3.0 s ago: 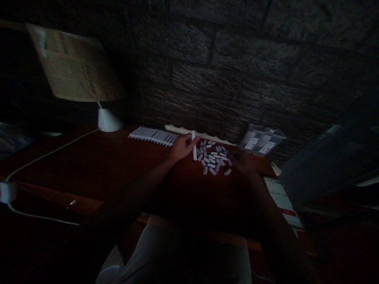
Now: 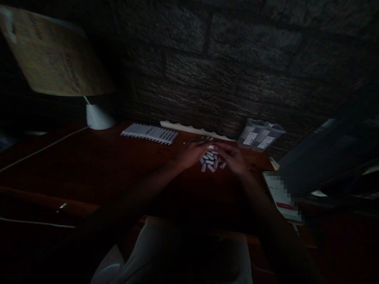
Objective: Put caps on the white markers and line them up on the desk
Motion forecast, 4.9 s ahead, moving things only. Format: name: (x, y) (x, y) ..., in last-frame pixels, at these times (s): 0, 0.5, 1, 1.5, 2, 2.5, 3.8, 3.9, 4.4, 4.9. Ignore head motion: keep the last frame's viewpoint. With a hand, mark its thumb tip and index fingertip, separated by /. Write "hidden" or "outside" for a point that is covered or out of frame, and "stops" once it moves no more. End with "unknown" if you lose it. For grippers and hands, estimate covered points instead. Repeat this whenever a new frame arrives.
white marker: hidden (190, 144) (191, 150) (191, 151) (195, 152) (195, 151) (195, 155) (195, 155) (195, 156) (193, 151)
left hand: (208, 150)/(215, 143) (193, 145)/(196, 143) (196, 153)/(199, 154) (198, 153)/(198, 153) (201, 155)/(201, 155) (202, 155)/(203, 153) (203, 159)/(207, 155) (200, 158)/(206, 152) (205, 161)/(208, 159) (200, 155)/(203, 152)
right hand: (215, 147)/(212, 144) (218, 156)/(217, 152) (223, 154)/(220, 153) (221, 155)/(220, 153) (222, 156)/(220, 151) (231, 148)/(229, 149) (216, 151)/(213, 147) (218, 150)/(214, 150) (215, 155)/(209, 155) (214, 158)/(210, 158)

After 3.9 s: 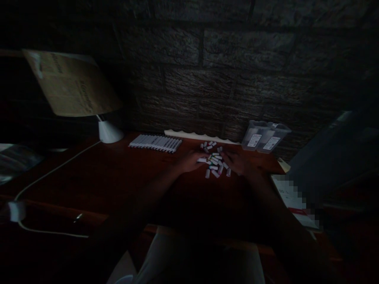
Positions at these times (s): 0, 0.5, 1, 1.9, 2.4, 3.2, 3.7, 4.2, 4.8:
white marker: (198, 160) (198, 162) (196, 157) (190, 148) (186, 147) (187, 147) (190, 151) (190, 150) (195, 159)
left hand: (204, 163)/(210, 157) (208, 166)/(212, 164) (203, 160)/(206, 157) (198, 148)/(199, 146) (192, 146)/(192, 146) (193, 146)/(194, 145) (197, 154)/(196, 153) (194, 153)/(198, 151) (202, 162)/(205, 162)
right hand: (221, 154)/(217, 154) (218, 160)/(213, 160) (218, 163)/(214, 163) (236, 152)/(234, 152) (236, 155)/(235, 159) (225, 161)/(225, 160) (227, 161)/(225, 160) (224, 159)/(223, 158) (221, 158)/(221, 165)

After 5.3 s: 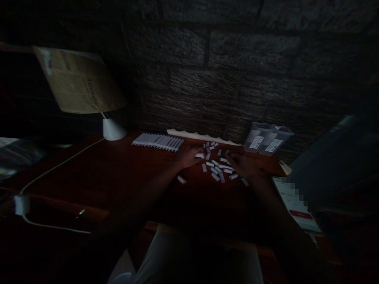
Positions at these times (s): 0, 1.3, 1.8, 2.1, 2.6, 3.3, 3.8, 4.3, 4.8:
white marker: (197, 155) (188, 145) (198, 154) (195, 151) (193, 148) (203, 147) (180, 134) (184, 137) (182, 136)
left hand: (201, 159)/(204, 154) (202, 142)/(203, 136) (214, 152)/(215, 148) (194, 131)/(201, 137) (178, 127)/(188, 138) (196, 129)/(201, 141) (177, 125)/(183, 129) (181, 129)/(188, 133) (178, 129)/(185, 133)
right hand: (227, 157)/(227, 162) (210, 162)/(210, 157) (215, 156)/(214, 151) (217, 154)/(216, 153) (212, 158)/(212, 155) (214, 157)/(214, 152) (186, 191)/(182, 189) (216, 164)/(212, 164) (199, 174)/(197, 171)

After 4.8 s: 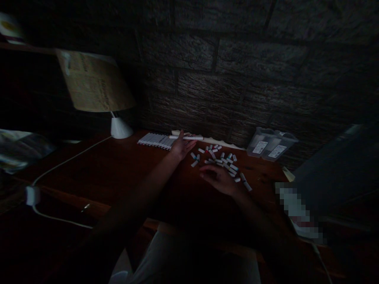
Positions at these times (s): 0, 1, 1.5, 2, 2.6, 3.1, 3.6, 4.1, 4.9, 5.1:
white marker: (186, 137) (186, 137) (202, 144) (211, 148) (214, 154) (221, 154) (236, 171) (237, 170) stops
left hand: (183, 130)/(190, 134) (181, 127)/(189, 132) (201, 134)/(205, 141) (210, 143)/(208, 142) (215, 149)/(213, 145) (212, 141)/(213, 138) (210, 141)/(210, 145) (212, 146)/(212, 151) (222, 171)/(216, 174) (220, 171)/(215, 174)
right hand: (201, 175)/(199, 173) (221, 166)/(221, 169) (224, 160)/(223, 154) (224, 158)/(224, 153) (218, 163)/(215, 160) (217, 165)/(216, 160) (233, 151)/(233, 162) (250, 148)/(241, 166) stops

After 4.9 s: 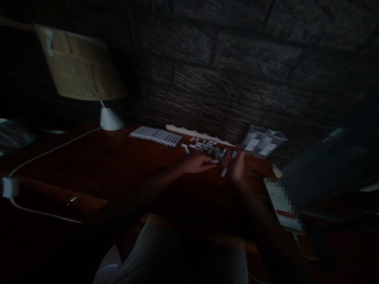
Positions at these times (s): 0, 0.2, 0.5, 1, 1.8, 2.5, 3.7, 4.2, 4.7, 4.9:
white marker: (229, 163) (230, 164) (229, 159) (222, 150) (227, 158) (231, 164) hidden (231, 164) stops
left hand: (215, 167)/(210, 169) (213, 166)/(209, 169) (216, 172)/(213, 168) (210, 152)/(209, 151) (202, 136)/(205, 146) (208, 145)/(208, 153) (210, 151)/(208, 156) stops

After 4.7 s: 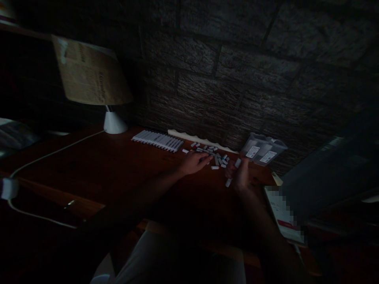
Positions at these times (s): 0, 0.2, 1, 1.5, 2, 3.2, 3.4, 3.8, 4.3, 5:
white marker: (233, 173) (232, 172) (232, 168) (233, 171) (233, 171) (223, 156) (223, 157) (224, 157) (233, 157) (222, 160)
left hand: (211, 158)/(208, 164) (211, 159)/(208, 163) (211, 158)/(208, 163) (211, 159)/(208, 163) (211, 160)/(209, 165) (209, 152)/(207, 161) (208, 150)/(205, 162) (210, 152)/(207, 161) (209, 152)/(209, 155) (204, 145)/(203, 155)
right hand: (242, 151)/(236, 169) (242, 152)/(236, 169) (242, 152)/(226, 158) (246, 150)/(234, 166) (245, 151)/(233, 165) (239, 152)/(237, 159) (242, 151)/(237, 160) (245, 150)/(236, 156) (232, 155)/(227, 158) (240, 151)/(229, 155)

